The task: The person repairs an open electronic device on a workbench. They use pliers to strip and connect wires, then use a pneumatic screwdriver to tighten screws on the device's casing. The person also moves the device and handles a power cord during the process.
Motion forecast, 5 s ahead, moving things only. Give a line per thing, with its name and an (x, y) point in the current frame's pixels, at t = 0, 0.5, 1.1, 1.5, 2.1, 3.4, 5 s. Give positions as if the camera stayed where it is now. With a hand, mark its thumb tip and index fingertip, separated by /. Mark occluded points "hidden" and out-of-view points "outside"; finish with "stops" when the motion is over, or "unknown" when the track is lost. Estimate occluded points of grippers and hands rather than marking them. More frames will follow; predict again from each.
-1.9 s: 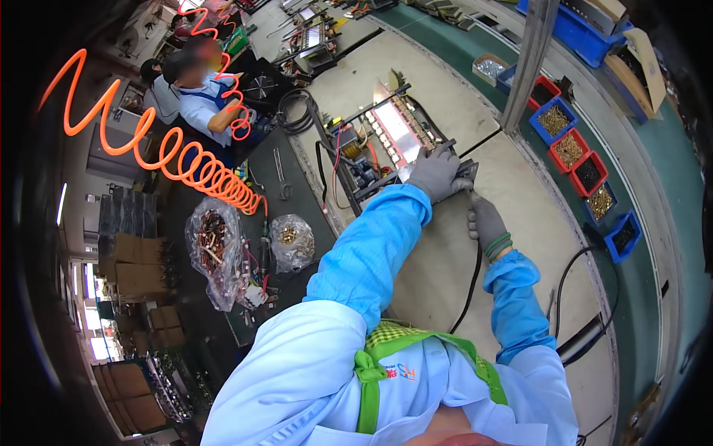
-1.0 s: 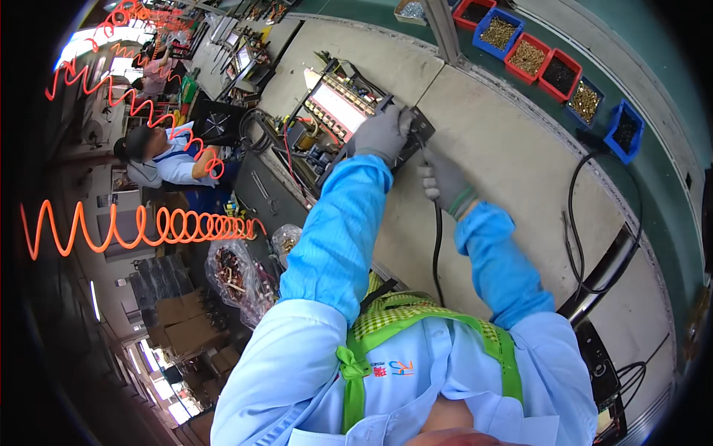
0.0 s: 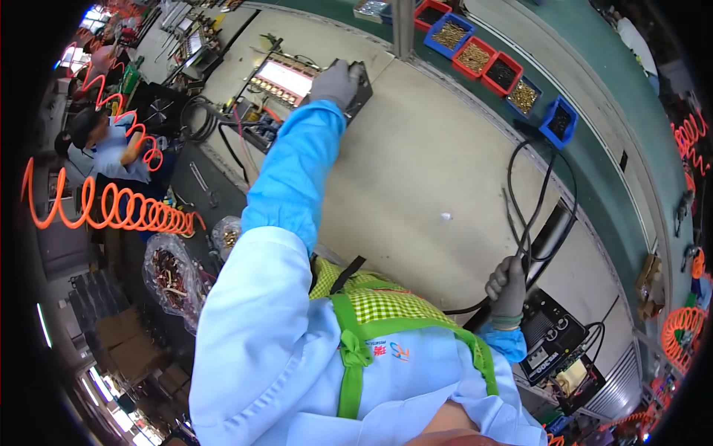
black power cord: (490, 301) (440, 293) (355, 281) (360, 304) (316, 374) (257, 428) hidden
left hand: (357, 69)/(343, 68) (430, 114)/(443, 133) (354, 228)/(363, 229) (323, 270)/(339, 263) (199, 339)/(213, 327) (250, 434)/(249, 429) (284, 359)/(280, 355)
right hand: (519, 256)/(507, 272) (439, 324)/(428, 330) (516, 244)/(537, 224) (511, 230)/(518, 226) (344, 377)/(341, 361) (256, 385)/(245, 377) (381, 330)/(386, 320)

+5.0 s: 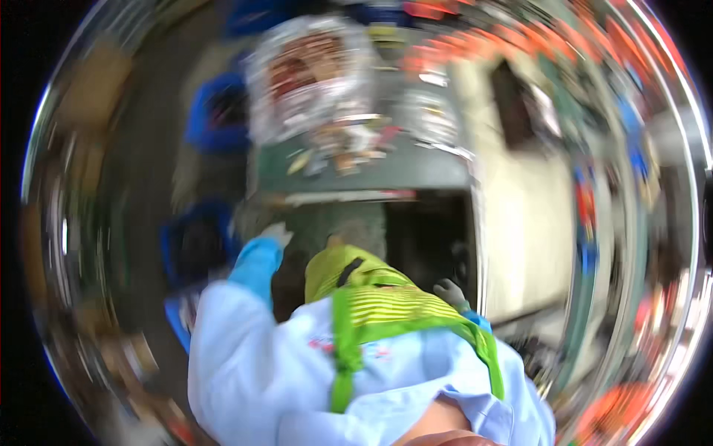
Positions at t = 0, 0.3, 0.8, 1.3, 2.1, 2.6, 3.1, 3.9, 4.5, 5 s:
open black device with green circuit board and cream wiring: (533, 362) (533, 362) (533, 362) (529, 400) (529, 368) (540, 319) (540, 320) (530, 331) stops
left hand: (292, 233)/(284, 226) (415, 254)/(412, 244) (487, 315)/(491, 308) (504, 365)/(525, 349) (527, 315)/(526, 312) (520, 252)/(528, 248) (512, 254)/(513, 245) (463, 283)/(481, 289) (458, 276)/(477, 286) (473, 284)/(488, 285)
right hand: (433, 289)/(435, 287) (451, 338)/(451, 337) (400, 354)/(396, 354) (456, 413)/(451, 419) (476, 408)/(477, 407) (494, 369)/(495, 368) (489, 368)/(492, 372) (311, 331)/(309, 338) (340, 318)/(337, 317) (406, 365)/(406, 364)

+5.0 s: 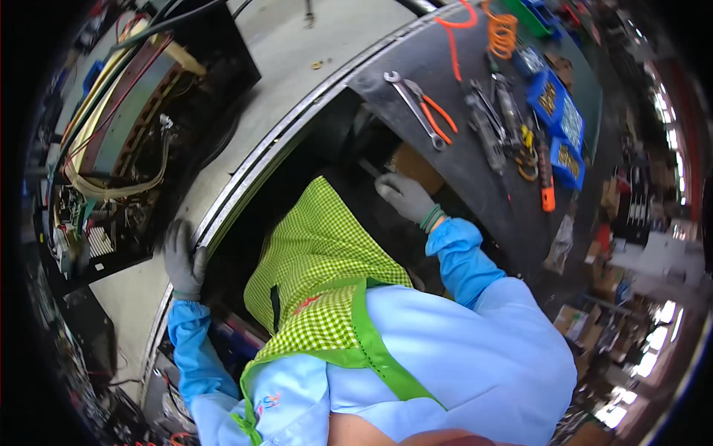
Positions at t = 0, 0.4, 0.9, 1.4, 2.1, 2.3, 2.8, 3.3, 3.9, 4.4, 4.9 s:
open black device with green circuit board and cream wiring: (139, 145) (139, 145) (139, 145) (139, 145) (132, 140) (133, 151) (140, 149) (139, 143) (143, 138) (143, 146) (159, 145)
yellow-handled long-nose pliers: (525, 132) (525, 132) (519, 122) (522, 113) (241, 200) (190, 237) (167, 212) (163, 216) (161, 209) (206, 205) (154, 220)
grey pneumatic screwdriver: (486, 136) (483, 121) stops
left hand: (202, 248)/(183, 223) (170, 221)/(161, 213) (173, 223)/(166, 214) (150, 234)/(143, 234) (146, 214)/(131, 215) (153, 214)/(134, 220) (154, 210)/(133, 218) (154, 211)/(136, 217) (154, 208)/(135, 215) (153, 210)/(134, 218) (149, 215)/(133, 220)
right hand: (381, 191)/(379, 185) (489, 147)/(493, 139) (523, 128)/(528, 127) (521, 120)/(527, 116) (284, 209)/(241, 192) (218, 254)/(207, 244) (181, 227)/(186, 202) (178, 228)/(183, 201) (181, 212)/(183, 193) (233, 225)/(234, 208) (177, 228)/(183, 210)

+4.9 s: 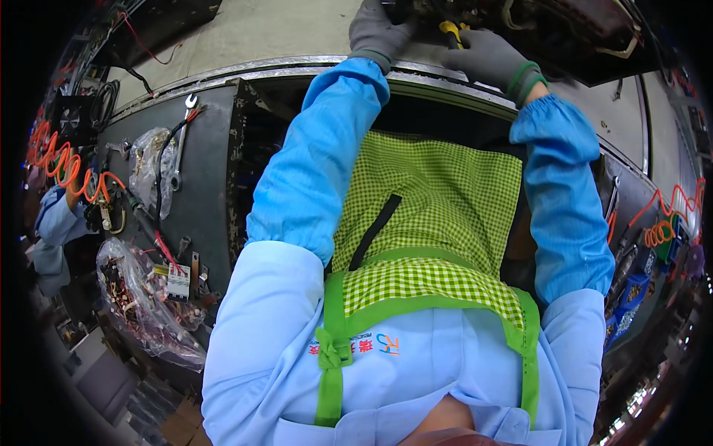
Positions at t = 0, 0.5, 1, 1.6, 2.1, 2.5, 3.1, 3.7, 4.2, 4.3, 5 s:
open black device with green circuit board and cream wiring: (540, 28) (537, 12) (531, 5) outside outside outside outside stops
yellow-handled long-nose pliers: (450, 30) hidden hidden hidden hidden hidden (605, 313) stops
grey pneumatic screwdriver: (622, 265) (622, 265) (622, 265) (622, 265) (623, 262) (624, 260) (625, 257) (640, 257) (555, 114) (529, 89) (574, 153)
left hand: (416, 18)/outside (413, 18)/outside (407, 17)/outside (410, 15)/outside outside outside outside (514, 13)/outside (544, 149)/(532, 126) (514, 128)/(508, 112) (537, 197)/(553, 150)
right hand: (447, 61)/(462, 61) (624, 268)/(636, 264) (608, 307)/(616, 311) (590, 70)/(594, 65) (616, 40)/(614, 35) (604, 2)/(606, 6) (631, 241)/(641, 242) (624, 261)/(644, 258) (592, 146)/(602, 120) (617, 149)/(626, 136) unknown

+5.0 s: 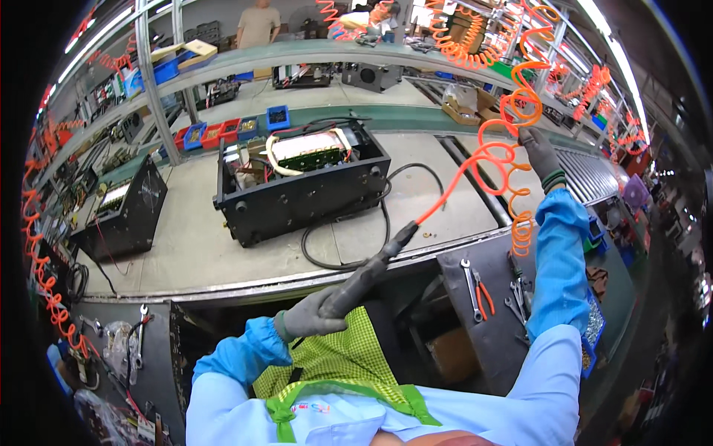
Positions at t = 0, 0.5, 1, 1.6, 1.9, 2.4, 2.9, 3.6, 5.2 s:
open black device with green circuit board and cream wiring: (301, 181) (301, 181) (301, 181) (301, 181) (301, 181) (301, 181) (301, 181) (307, 172) (315, 180)
grey pneumatic screwdriver: (359, 284) (400, 231) (386, 251) (424, 321) (468, 307) (411, 300) (361, 311) (331, 267) (279, 290)
left hand: (347, 328)/(352, 292) (407, 252)/(402, 249) (383, 288)/(388, 257) (406, 343)/(424, 322) (439, 333)/(459, 308) (393, 326)/(405, 316) (251, 248)/(242, 228) (257, 216)/(252, 196) (244, 223)/(237, 197)
right hand: (517, 134)/(516, 131) (611, 172)/(610, 166) (580, 167)/(582, 168) (585, 188)/(587, 188) (608, 193)/(596, 188) (416, 313)/(396, 293) (360, 341)/(349, 319) (318, 305)/(294, 304) (273, 288)/(243, 306)

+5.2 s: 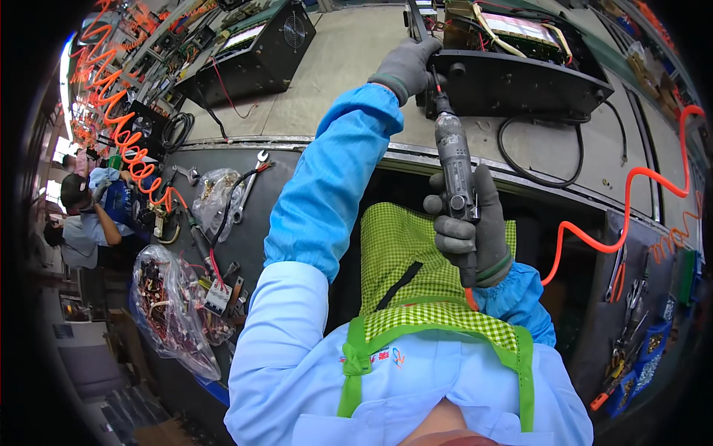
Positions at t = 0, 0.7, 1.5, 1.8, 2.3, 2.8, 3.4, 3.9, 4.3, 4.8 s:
grey pneumatic screwdriver: (456, 167) (454, 176) (466, 200) (465, 204) (465, 207) (469, 208) (469, 213) (463, 193) (447, 182) (446, 182)
left hand: (438, 78)/(436, 47) (425, 60)/(435, 76) (378, 96)/(383, 102) (241, 136)/(240, 132) (194, 197)/(188, 195) (195, 188)/(191, 186) (190, 180)/(179, 173) (412, 106)/(401, 62) (448, 101)/(415, 43) (446, 100)/(413, 40)
right hand: (482, 168)/(439, 176) (477, 173)/(438, 185) (472, 222)/(454, 211) (467, 220)/(456, 212) (467, 225)/(460, 216) (466, 231)/(462, 220) (467, 230)/(460, 224) (460, 228)/(453, 211) (444, 215)/(437, 201) (460, 188)/(433, 195)

